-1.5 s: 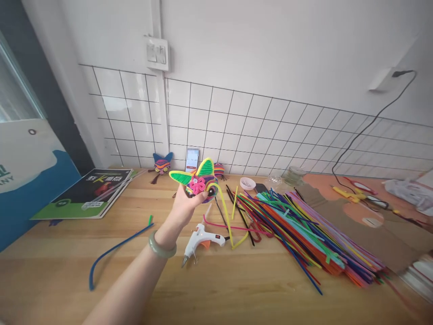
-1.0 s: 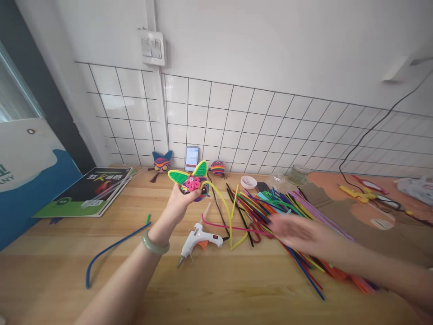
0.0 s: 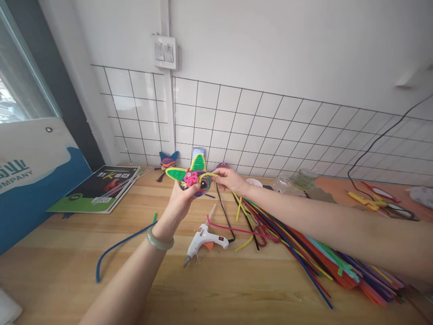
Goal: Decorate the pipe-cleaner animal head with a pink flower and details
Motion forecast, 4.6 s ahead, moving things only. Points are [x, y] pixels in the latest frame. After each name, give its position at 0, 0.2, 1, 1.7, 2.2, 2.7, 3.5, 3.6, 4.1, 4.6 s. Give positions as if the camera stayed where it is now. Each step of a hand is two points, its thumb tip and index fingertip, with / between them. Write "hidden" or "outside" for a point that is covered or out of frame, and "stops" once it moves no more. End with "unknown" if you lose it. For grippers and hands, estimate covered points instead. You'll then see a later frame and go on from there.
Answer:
pipe-cleaner animal head with green ears: [191, 178] [191, 178] [187, 177] [188, 177] [188, 179] [188, 180] [184, 174] [184, 174] [187, 176] [183, 176]
long yellow pipe cleaner: [231, 189] [231, 190] [216, 173] [230, 198] [225, 199] [221, 205] [221, 201] [220, 200] [220, 207] [214, 208]
left hand: [202, 183]/[197, 171] [201, 182]/[197, 171] [197, 181]/[195, 168] [197, 182]/[193, 168] [199, 182]/[192, 165] [199, 183]/[190, 168] [191, 178]/[188, 167] [191, 178]/[189, 167] [193, 180]/[191, 170] [192, 180]/[186, 169]
right hand: [209, 178]/[210, 179] [208, 177]/[208, 175] [205, 175]/[207, 175] [208, 179]/[208, 178] [179, 172]/[181, 180] [179, 176]/[180, 181] [202, 179]/[199, 179] [201, 165]/[198, 160] unknown

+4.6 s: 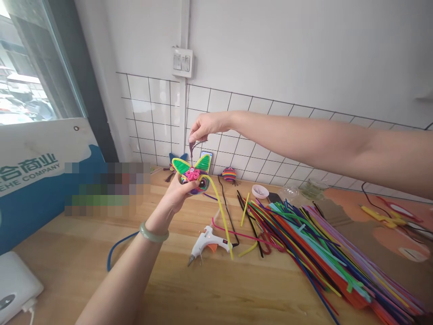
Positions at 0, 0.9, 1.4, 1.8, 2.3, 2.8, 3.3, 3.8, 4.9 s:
pipe-cleaner animal head with green ears: [193, 177] [193, 178] [195, 180] [195, 181] [193, 182] [193, 180] [203, 183] [211, 186] [217, 190]
long yellow pipe cleaner: [221, 209] [218, 213] [220, 215] [219, 217] [218, 218] [220, 215] [222, 221] [249, 243] [255, 231]
left hand: [201, 181]/[195, 170] [202, 183]/[196, 172] [202, 184]/[197, 174] [202, 185]/[199, 176] [202, 185]/[197, 177] [199, 183]/[199, 174] [208, 188]/[209, 177] [213, 191]/[215, 180] [215, 191]/[219, 183]
right hand: [189, 143]/[193, 143] [190, 142]/[194, 142] [192, 145]/[196, 144] [194, 141]/[197, 139] [270, 168]/[265, 161] [332, 305]/[319, 289] [231, 201]/[232, 197] [228, 195]/[226, 194] [240, 195]/[235, 193]

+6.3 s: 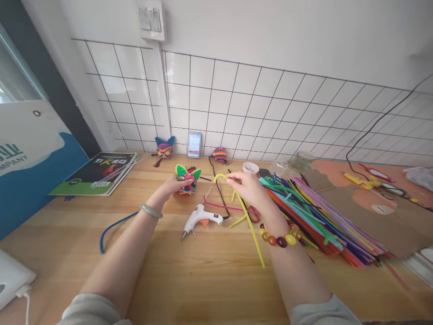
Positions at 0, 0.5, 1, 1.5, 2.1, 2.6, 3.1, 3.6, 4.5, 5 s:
long yellow pipe cleaner: [247, 214] [244, 213] [243, 215] [238, 215] [228, 227] [236, 224] [252, 222] [248, 230] [241, 235] [223, 232]
left hand: [196, 181]/[189, 178] [183, 162]/[176, 158] [210, 188]/[211, 186] [215, 190]/[212, 189] [212, 182]/[208, 184] [224, 188]/[219, 190] [229, 195]/[223, 199] [220, 191]/[217, 193] [221, 188]/[218, 193] [220, 179]/[216, 186]
right hand: [228, 181]/[224, 178] [224, 184]/[219, 182] [222, 183]/[216, 181] [217, 182]/[210, 180] [219, 181]/[212, 180] [225, 183]/[218, 183] [230, 192]/[222, 196] [224, 189]/[217, 190] [224, 187]/[217, 188] [221, 183]/[216, 183]

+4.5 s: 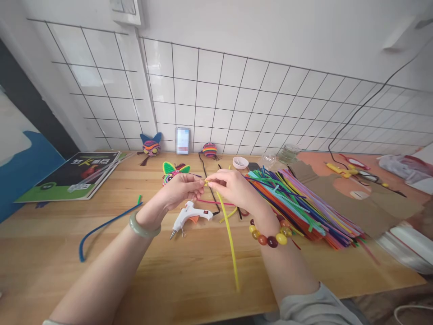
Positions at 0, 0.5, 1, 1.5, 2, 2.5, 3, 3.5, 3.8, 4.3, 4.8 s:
long yellow pipe cleaner: [229, 230] [211, 229] [207, 225] [227, 224] [215, 229] [198, 235] [191, 225] [221, 226] [234, 230] [224, 222] [220, 220]
left hand: [208, 184]/[205, 189] [207, 175]/[203, 182] [207, 171]/[203, 181] [207, 175]/[207, 183] [208, 178]/[206, 183] [205, 174]/[205, 179] [203, 175]/[199, 179] [205, 176]/[206, 184] [207, 181]/[205, 188] [207, 178]/[204, 184] [204, 174]/[204, 183]
right hand: [211, 183]/[205, 184] [208, 179]/[203, 179] [207, 176]/[204, 178] [212, 177]/[208, 180] [209, 176]/[204, 177] [209, 175]/[201, 176] [205, 179]/[200, 175] [211, 179]/[206, 178] [211, 181]/[204, 183] [209, 178]/[203, 177] [208, 176]/[202, 177]

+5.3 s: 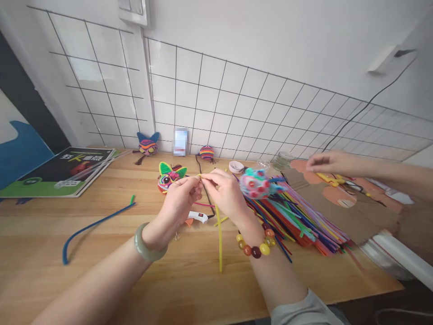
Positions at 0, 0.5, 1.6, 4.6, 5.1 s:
long yellow pipe cleaner: [220, 226] [213, 227] [215, 219] [218, 228] [209, 202]
left hand: [203, 178]/[202, 185] [200, 175]/[196, 184] [196, 180]/[189, 186] [202, 182]/[197, 189] [188, 169]/[181, 176]
right hand: [206, 179]/[198, 181] [200, 180]/[195, 181] [207, 172]/[205, 172] unknown

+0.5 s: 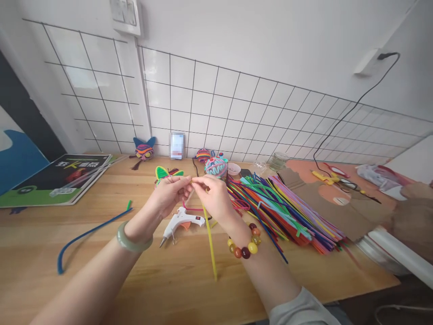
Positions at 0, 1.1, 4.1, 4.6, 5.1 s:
long yellow pipe cleaner: [209, 229] [211, 221] [214, 230] [205, 205] [202, 200]
left hand: [195, 178]/[192, 187] [192, 183]/[185, 189] [197, 185]/[192, 192] [183, 173]/[177, 180] [179, 169]/[174, 177]
right hand: [196, 183]/[190, 184] [203, 174]/[201, 175] unknown

